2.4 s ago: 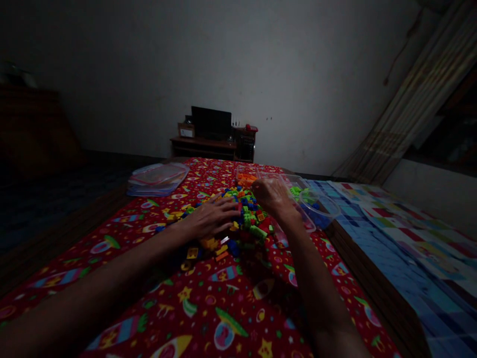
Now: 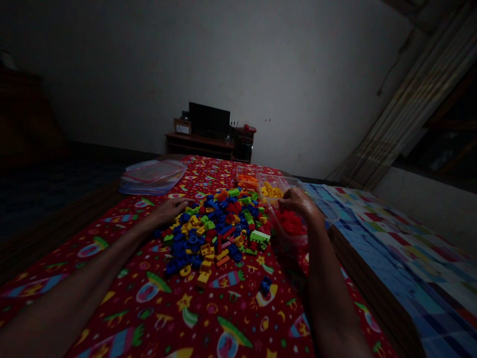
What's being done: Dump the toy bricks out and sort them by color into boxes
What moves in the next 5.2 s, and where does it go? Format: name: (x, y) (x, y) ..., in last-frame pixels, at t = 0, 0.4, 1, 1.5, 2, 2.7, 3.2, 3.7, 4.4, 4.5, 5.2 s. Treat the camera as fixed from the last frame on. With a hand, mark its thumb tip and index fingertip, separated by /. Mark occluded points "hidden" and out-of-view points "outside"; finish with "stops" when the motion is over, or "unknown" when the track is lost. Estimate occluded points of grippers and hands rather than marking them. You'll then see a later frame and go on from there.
right hand: (281, 204)/(282, 210) (262, 192)/(260, 195) (240, 212)/(231, 208) (243, 211)/(236, 204) (239, 211)/(237, 204) (240, 208)/(235, 207) (265, 193)/(260, 194) (242, 215)/(239, 209) (271, 198)/(268, 199) (281, 198)/(278, 197) (247, 225)/(243, 221)

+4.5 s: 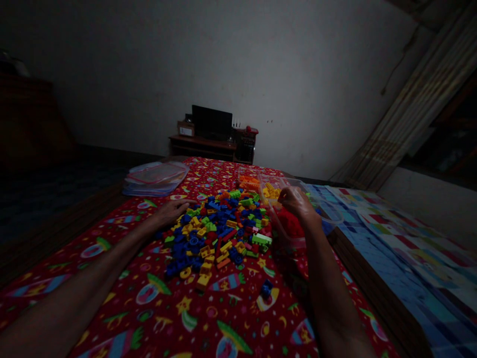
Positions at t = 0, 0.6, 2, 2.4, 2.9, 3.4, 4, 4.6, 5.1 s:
right hand: (283, 199)/(279, 198) (248, 227)/(244, 223) (238, 216)/(236, 215) (269, 200)/(264, 192) (260, 211)/(256, 213) (230, 234)/(223, 230) (226, 233)/(225, 234) (236, 220)/(229, 216) (290, 197)/(287, 195)

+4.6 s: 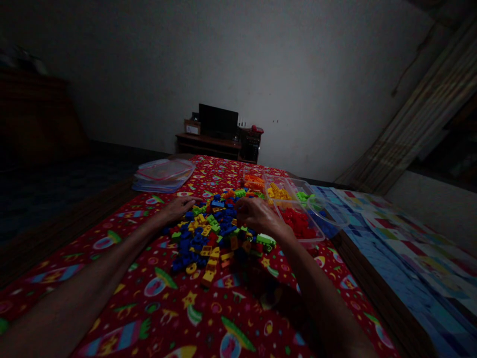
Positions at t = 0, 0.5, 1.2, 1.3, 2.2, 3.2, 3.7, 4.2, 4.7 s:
pile of mixed-color toy bricks: (215, 229) (215, 229) (215, 229) (215, 229) (215, 229) (215, 229) (215, 229) (215, 229) (235, 223)
left hand: (198, 202)/(203, 204) (204, 197)/(207, 199) (211, 231)/(213, 236) (211, 228)/(213, 234) (226, 223)/(219, 223) (234, 198)/(230, 200) (189, 194)/(187, 198) (173, 246)/(176, 215) (225, 253)/(230, 219)
right hand: (241, 219)/(234, 214) (296, 197)/(292, 195) (237, 239)/(232, 237) unknown

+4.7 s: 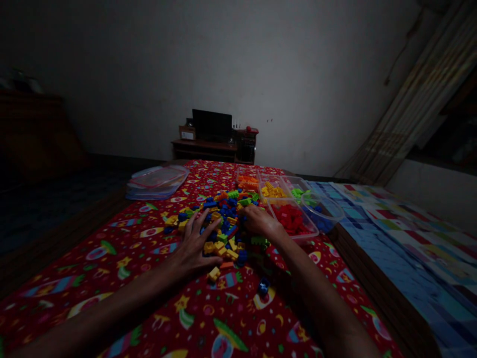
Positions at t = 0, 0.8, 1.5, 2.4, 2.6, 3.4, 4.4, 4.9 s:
left hand: (219, 255)/(222, 221) (216, 205)/(216, 199) (235, 198)/(234, 209) (220, 220)/(227, 216) (219, 219)/(227, 216) (221, 217)/(226, 212) (222, 215)/(225, 208) (223, 212)/(226, 204)
right hand: (248, 219)/(241, 215) (255, 206)/(247, 201) (238, 202)/(235, 198) (254, 203)/(249, 198) (252, 215)/(244, 209) (243, 214)/(237, 211) (290, 189)/(286, 186) unknown

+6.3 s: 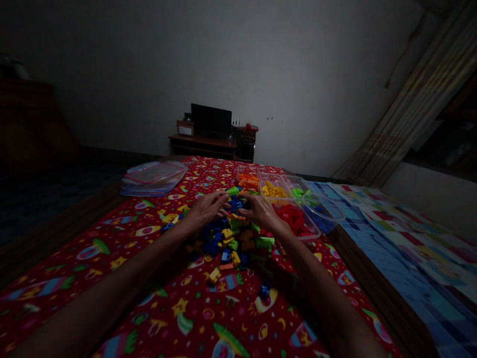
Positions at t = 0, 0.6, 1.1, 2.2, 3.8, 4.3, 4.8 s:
left hand: (230, 198)/(231, 197) (215, 230)/(221, 221) (221, 223)/(228, 216) (233, 211)/(232, 215) (198, 194)/(199, 193) (201, 199)/(206, 200) (201, 201)/(206, 201)
right hand: (240, 210)/(236, 197) (310, 195)/(308, 186) (237, 230)/(228, 220) (235, 217)/(233, 207) (264, 192)/(260, 189) (231, 193)/(226, 193) unknown

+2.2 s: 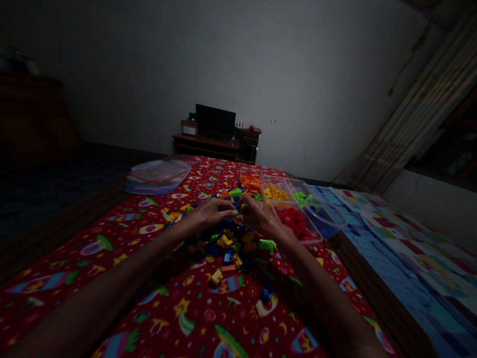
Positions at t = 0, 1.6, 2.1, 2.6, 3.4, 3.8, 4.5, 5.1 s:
left hand: (237, 212)/(235, 216) (202, 194)/(203, 193) (205, 198)/(209, 200) (205, 201)/(209, 201) (191, 193)/(197, 194) (192, 195)/(198, 194) stops
right hand: (239, 219)/(236, 208) (268, 194)/(263, 191) (235, 194)/(229, 194) unknown

